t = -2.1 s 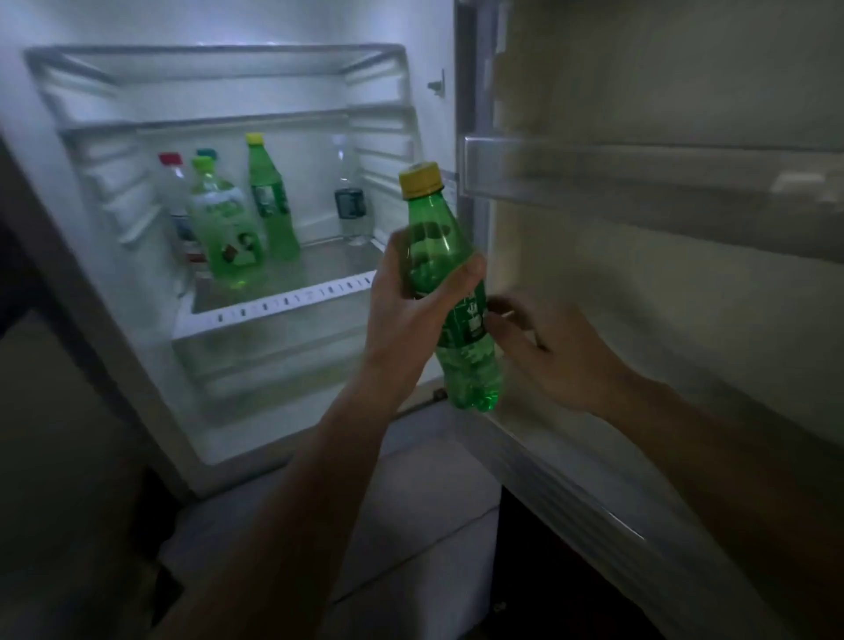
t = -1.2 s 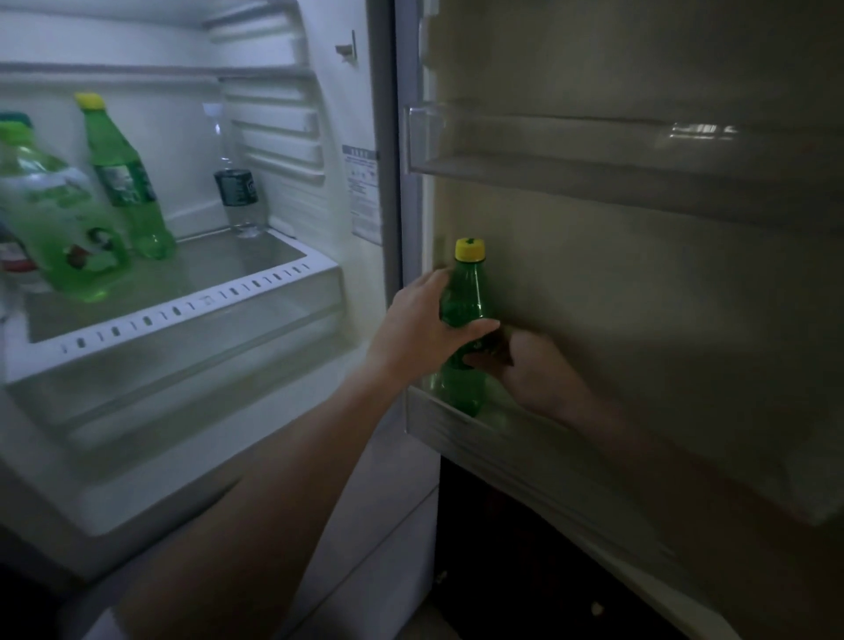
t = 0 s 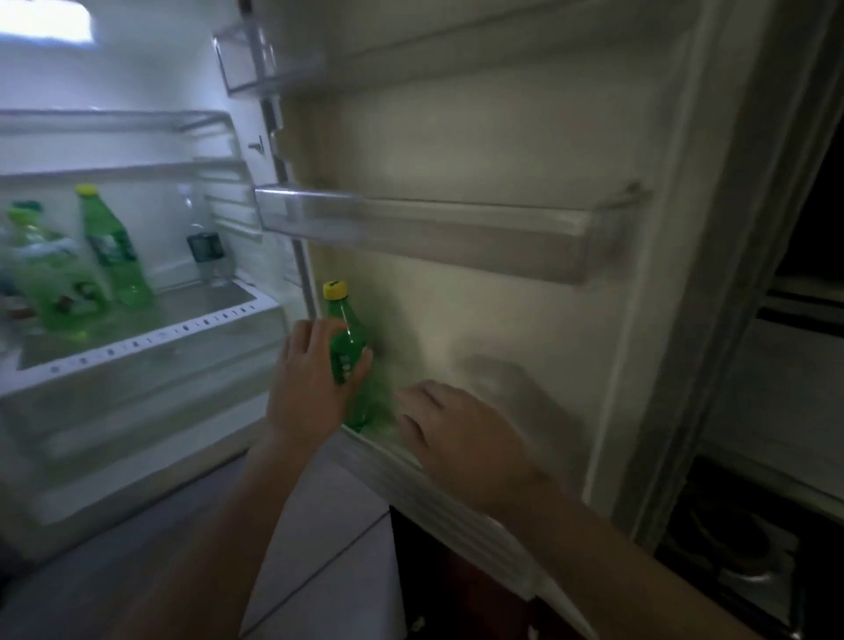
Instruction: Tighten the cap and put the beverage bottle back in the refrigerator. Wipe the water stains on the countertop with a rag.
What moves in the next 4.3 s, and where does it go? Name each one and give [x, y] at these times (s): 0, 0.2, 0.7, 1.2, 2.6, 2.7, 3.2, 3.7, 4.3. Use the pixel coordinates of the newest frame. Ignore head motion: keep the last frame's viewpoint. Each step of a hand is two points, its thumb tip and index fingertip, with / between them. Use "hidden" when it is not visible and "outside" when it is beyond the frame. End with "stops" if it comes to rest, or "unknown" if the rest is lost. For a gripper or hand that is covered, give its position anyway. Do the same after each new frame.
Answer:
refrigerator door: [488, 251] [488, 251] [513, 217] [315, 287] [32, 201] [30, 212] [133, 212] [133, 212] hidden
left hand: [366, 358]/[342, 332] [493, 397]/[476, 379] [605, 429]/[605, 426] [289, 557]/[301, 542] outside outside outside [291, 596]/[275, 597] outside
right hand: [400, 416]/[396, 404] [611, 422]/[580, 393] [747, 344]/[734, 284] [451, 639]/[464, 379] outside outside outside [371, 470]/[374, 467] outside

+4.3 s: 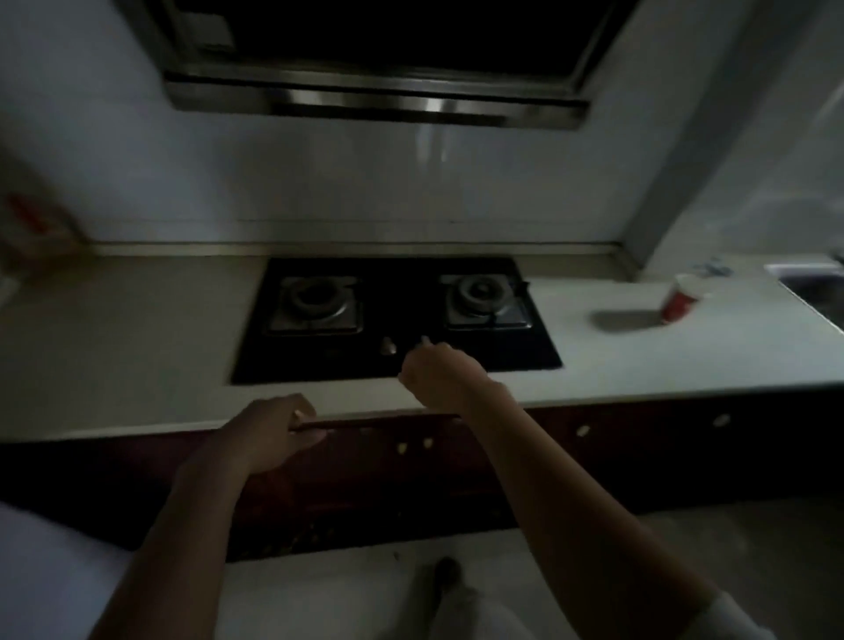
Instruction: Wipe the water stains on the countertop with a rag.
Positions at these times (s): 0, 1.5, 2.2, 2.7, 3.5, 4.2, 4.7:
red and white paper cup: [682, 300] [682, 300] [682, 300] [683, 301] [683, 300] [731, 266] [802, 270]
left hand: [325, 436]/[317, 421] [736, 292]/[721, 284] [706, 312]/[671, 292] [706, 313]/[670, 291] [707, 310]/[685, 289] [760, 270]/[731, 247] [834, 276]/[805, 249]
right hand: [406, 372]/[414, 380] [796, 295]/[793, 293] [730, 302]/[719, 285] [715, 299]/[706, 278] [708, 298]/[698, 280] [756, 270]/[748, 251] [835, 272]/[824, 257]

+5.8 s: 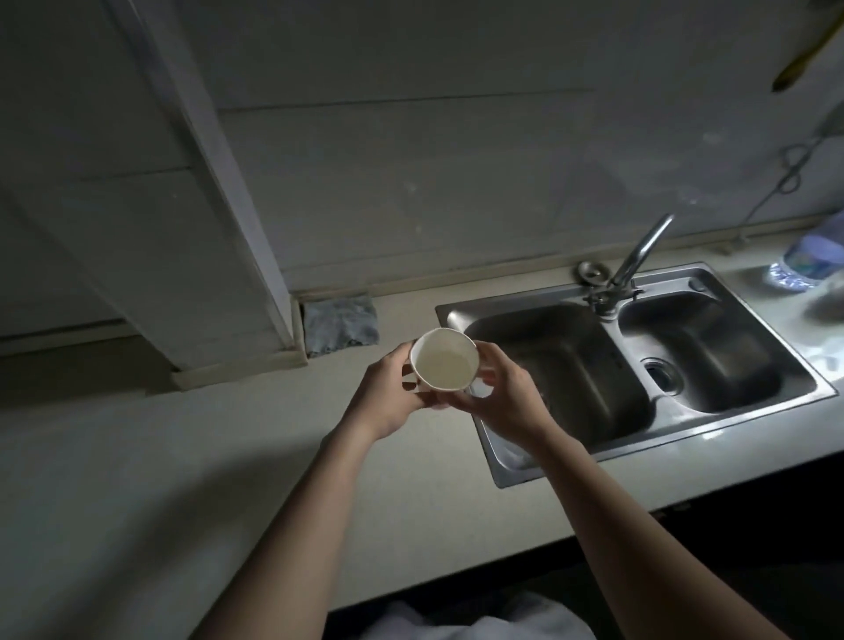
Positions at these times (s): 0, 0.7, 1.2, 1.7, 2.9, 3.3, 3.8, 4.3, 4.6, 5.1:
gray-blue rag: [340, 325] [340, 325] [340, 325] [340, 325] [341, 317] [341, 320] [327, 301] [312, 357] [325, 419] [243, 612]
left hand: [450, 402]/[431, 342] [457, 377]/[434, 338] [451, 381]/[425, 345] [436, 376]/[413, 354] [341, 341]/[330, 328] [341, 348]/[331, 345] [331, 326]/[336, 347] [286, 341]/[300, 346] [306, 406]/[318, 399] [180, 601]/[184, 602]
right hand: [440, 397]/[465, 345] [455, 377]/[464, 336] [447, 375]/[455, 335] [449, 380]/[457, 334] [370, 323]/[375, 320] [361, 325]/[369, 331] [337, 287]/[341, 289] [349, 337]/[333, 345] [350, 396]/[342, 402] [268, 578]/[278, 572]

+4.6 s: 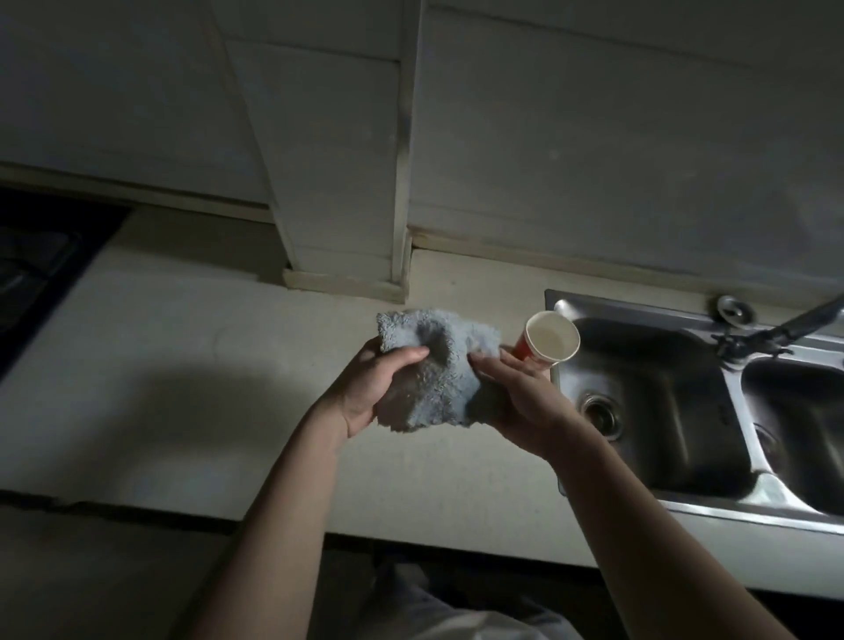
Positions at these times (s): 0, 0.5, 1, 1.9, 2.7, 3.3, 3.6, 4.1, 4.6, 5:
gray-blue rag: [437, 369] [311, 528] [336, 400] [246, 350] [228, 331] [200, 341] [246, 363] [255, 339] [155, 375] [243, 410]
left hand: [427, 351]/[438, 348] [270, 485]/[273, 487] [186, 383]/[195, 389] [229, 374]/[243, 344] [180, 323]/[177, 322] [178, 352]/[192, 338] [226, 376]/[234, 366] [179, 371]/[195, 340] [155, 413]/[164, 375] [240, 443]/[246, 404]
right hand: [473, 357]/[463, 360] [349, 498]/[355, 494] [355, 380]/[355, 374] [255, 367]/[274, 339] [212, 337]/[228, 311] [178, 378]/[177, 346] [227, 401]/[236, 368] [244, 358]/[247, 334] [152, 414]/[149, 387] [234, 454]/[232, 414]

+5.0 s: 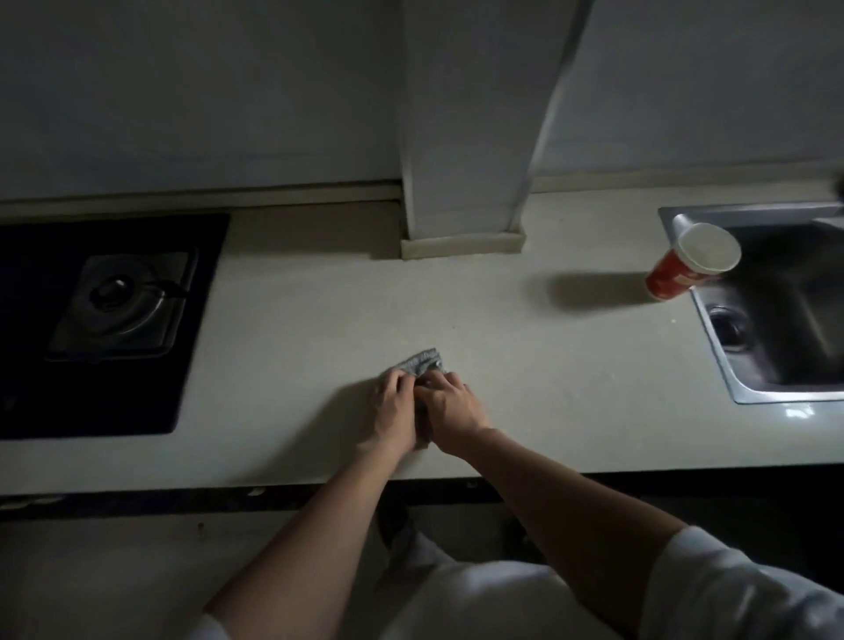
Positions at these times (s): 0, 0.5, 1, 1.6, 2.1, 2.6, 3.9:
gray-blue rag: [419, 379] [638, 366] [671, 327] [570, 351] [365, 358] [272, 404] [575, 304]
left hand: [420, 410]/[411, 374] [649, 405]/[638, 362] [685, 362]/[676, 325] [567, 380]/[565, 344] [363, 393]/[358, 354] [272, 435]/[264, 407] [565, 303]/[570, 289]
right hand: [423, 420]/[408, 384] [649, 403]/[634, 369] [681, 375]/[673, 324] [577, 388]/[566, 349] [374, 394]/[357, 356] [274, 439]/[270, 423] [565, 324]/[579, 300]

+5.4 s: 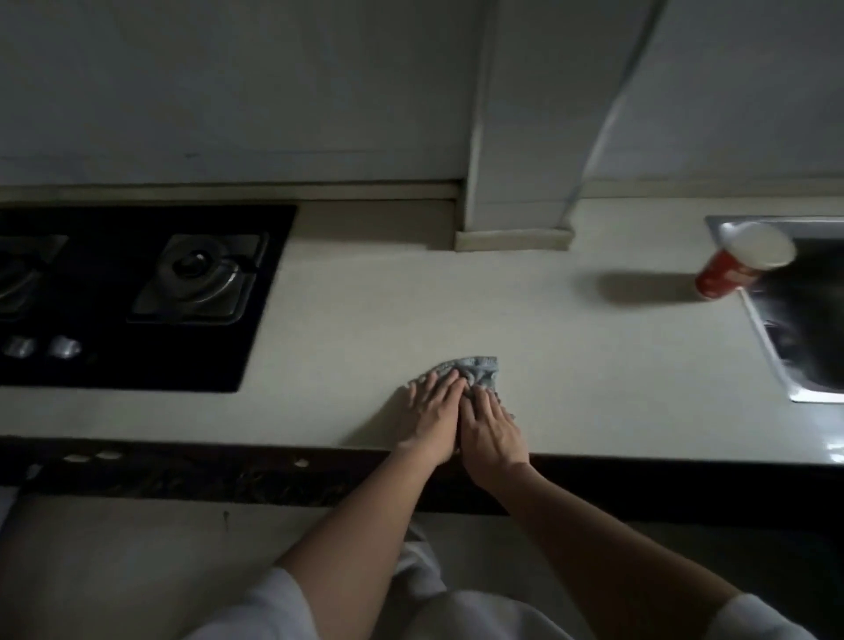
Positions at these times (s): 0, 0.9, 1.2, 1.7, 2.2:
gray-blue rag: [463, 383] [619, 285] [628, 244] [603, 210] [605, 208]
left hand: [461, 418]/[461, 372] [608, 292]/[609, 275] [618, 249]/[609, 243] [598, 222]/[590, 215] [594, 230]/[588, 212]
right hand: [463, 425]/[465, 382] [599, 315]/[619, 281] [615, 279]/[622, 244] [597, 245]/[601, 204] [603, 247]/[607, 215]

